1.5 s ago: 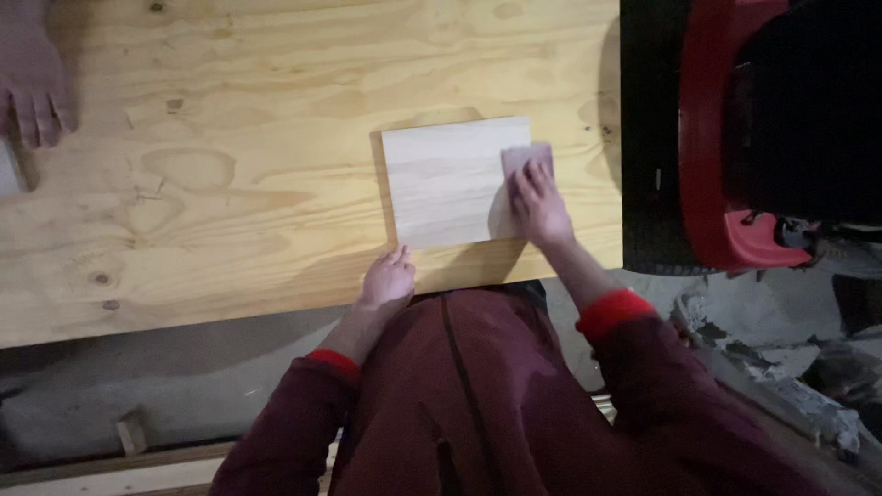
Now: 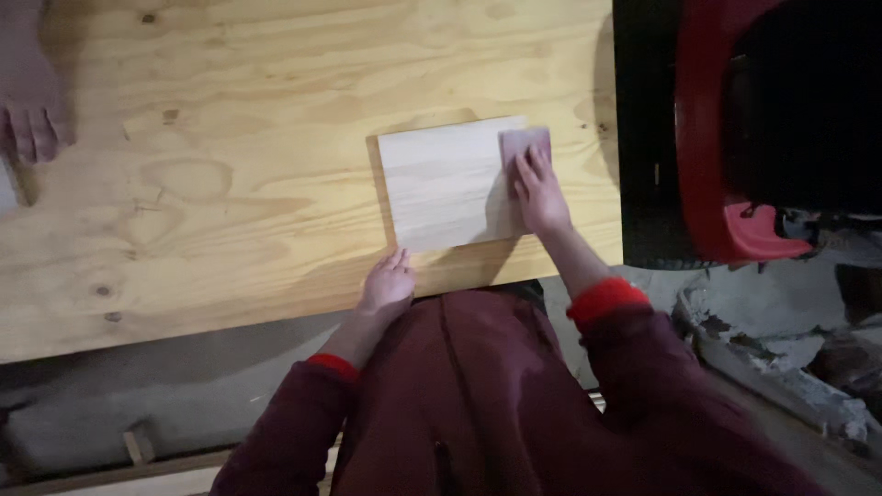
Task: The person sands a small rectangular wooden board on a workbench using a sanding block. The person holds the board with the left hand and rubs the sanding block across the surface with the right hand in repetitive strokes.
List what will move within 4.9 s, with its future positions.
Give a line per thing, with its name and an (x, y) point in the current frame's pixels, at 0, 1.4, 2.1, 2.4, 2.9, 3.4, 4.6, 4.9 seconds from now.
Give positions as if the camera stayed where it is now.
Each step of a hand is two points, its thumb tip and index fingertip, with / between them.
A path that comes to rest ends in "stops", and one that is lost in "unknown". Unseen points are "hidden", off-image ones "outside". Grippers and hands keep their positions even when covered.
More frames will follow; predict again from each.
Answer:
reddish-purple sanding block: (526, 160) (493, 107) (443, 213) (461, 120) (469, 225) (395, 140) (499, 123) (445, 185)
right hand: (515, 181)/(516, 153) (478, 132)/(479, 101) (440, 237)/(428, 221) (449, 150)/(446, 123) (472, 253)/(456, 234) (392, 170)/(377, 143) (486, 148)/(486, 120) (441, 211)/(430, 193)

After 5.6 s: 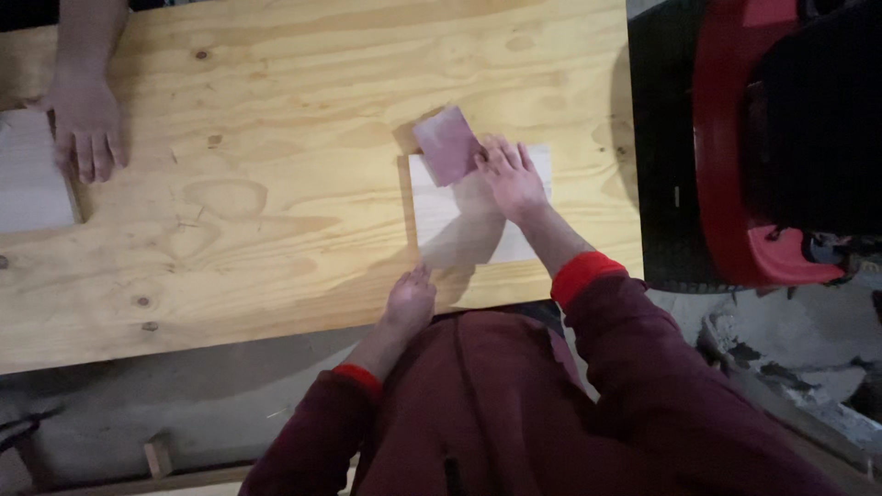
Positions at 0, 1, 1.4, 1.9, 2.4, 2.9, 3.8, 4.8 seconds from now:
reddish-purple sanding block: (448, 145) (510, 189) (511, 145) (476, 184) (510, 196) (536, 148) (416, 226) (457, 143)
right hand: (487, 175)/(472, 154) (497, 215)/(497, 188) (494, 169)/(498, 142) (472, 214)/(461, 187) (501, 218)/(496, 193) (519, 175)/(515, 148) (418, 245)/(402, 238) (448, 174)/(436, 150)

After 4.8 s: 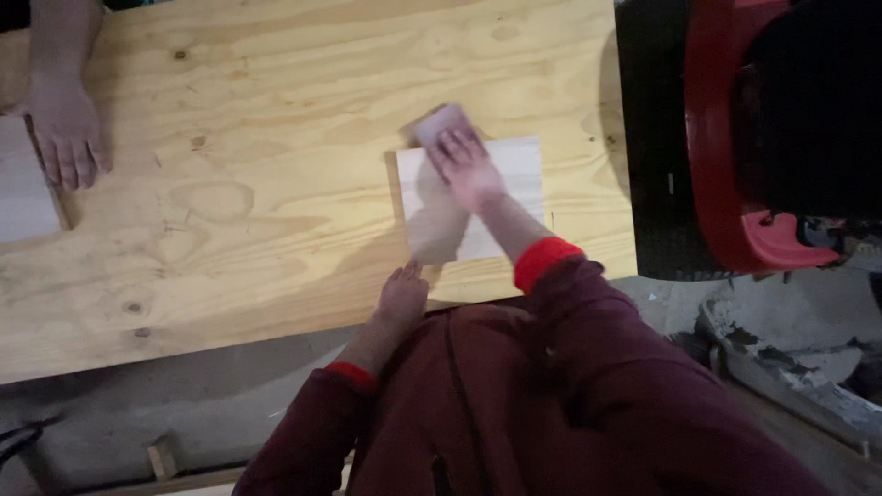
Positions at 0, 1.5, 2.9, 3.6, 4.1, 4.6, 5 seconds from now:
reddish-purple sanding block: (451, 141) (421, 199) (543, 174) (530, 138) (510, 197) (533, 217) (502, 234)
left hand: (425, 297)/(421, 285) (426, 290)/(425, 281) (429, 289)/(425, 279) (428, 289)/(425, 277) (430, 287)/(427, 278) (429, 279)/(427, 272) (430, 278)/(434, 261)
right hand: (442, 172)/(430, 149) (428, 225)/(409, 214) (525, 196)/(524, 173) (512, 161)/(509, 137) (503, 227)/(491, 204) (525, 246)/(513, 224) (500, 264)/(482, 248)

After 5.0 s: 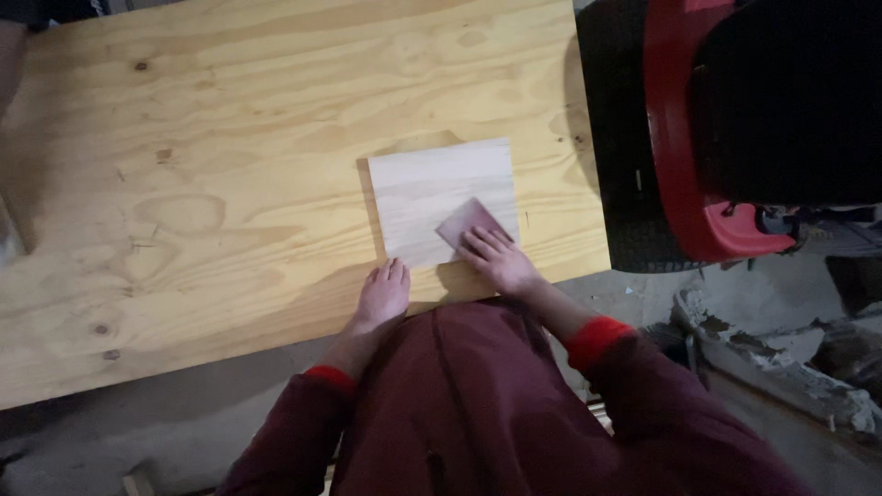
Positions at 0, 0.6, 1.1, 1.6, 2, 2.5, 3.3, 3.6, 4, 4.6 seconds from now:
reddish-purple sanding block: (474, 234) (507, 232) (478, 174) (467, 240) (481, 138) (478, 240) (493, 230) (413, 227) (472, 209) (395, 187)
right hand: (474, 264)/(455, 249) (501, 264)/(486, 247) (463, 205)/(457, 188) (469, 269)/(451, 253) (465, 168)/(460, 145) (480, 271)/(461, 258) (489, 267)/(474, 248) (417, 254)/(399, 247) (467, 241)/(452, 229) (394, 222)/(382, 209)

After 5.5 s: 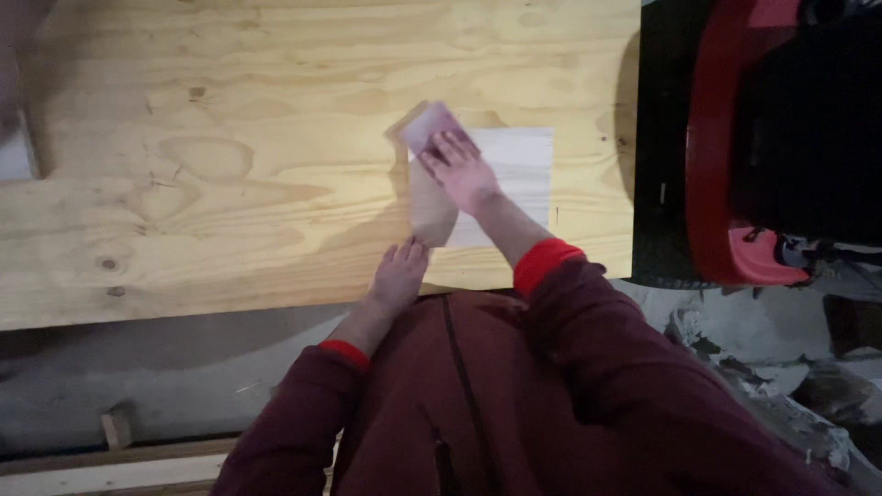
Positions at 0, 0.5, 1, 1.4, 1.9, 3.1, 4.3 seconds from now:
reddish-purple sanding block: (440, 141) (454, 202) (467, 122) (435, 182) (497, 116) (556, 175) (502, 224)
right hand: (432, 174)/(419, 156) (457, 235)/(433, 220) (450, 162)/(439, 137) (434, 215)/(414, 198) (482, 150)/(475, 123) (535, 200)/(532, 179) (508, 253)/(492, 239)

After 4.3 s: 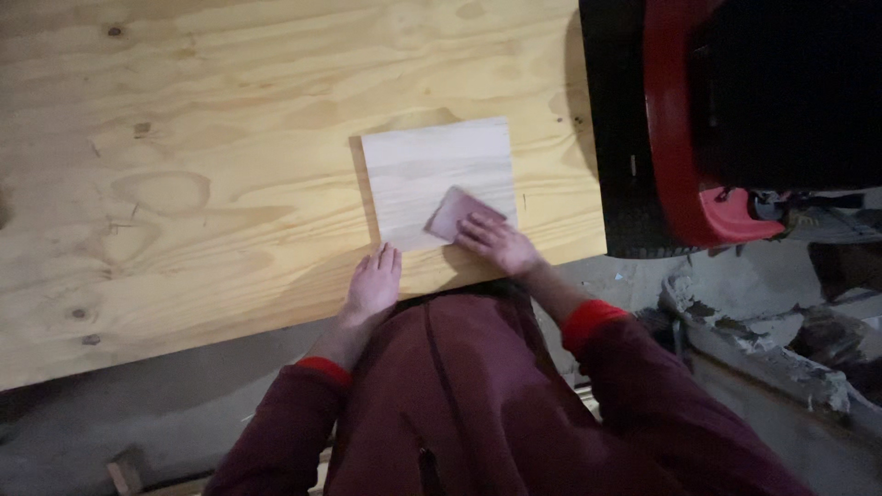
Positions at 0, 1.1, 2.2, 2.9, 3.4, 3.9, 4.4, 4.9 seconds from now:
reddish-purple sanding block: (464, 220) (501, 213) (435, 211) (447, 209) (473, 232) (484, 178) (436, 171) (502, 155)
right hand: (475, 248)/(456, 237) (499, 247)/(481, 229) (436, 231)/(422, 219) (449, 233)/(437, 217) (472, 252)/(458, 241) (472, 206)/(470, 185) (434, 198)/(423, 174) (487, 179)/(492, 152)

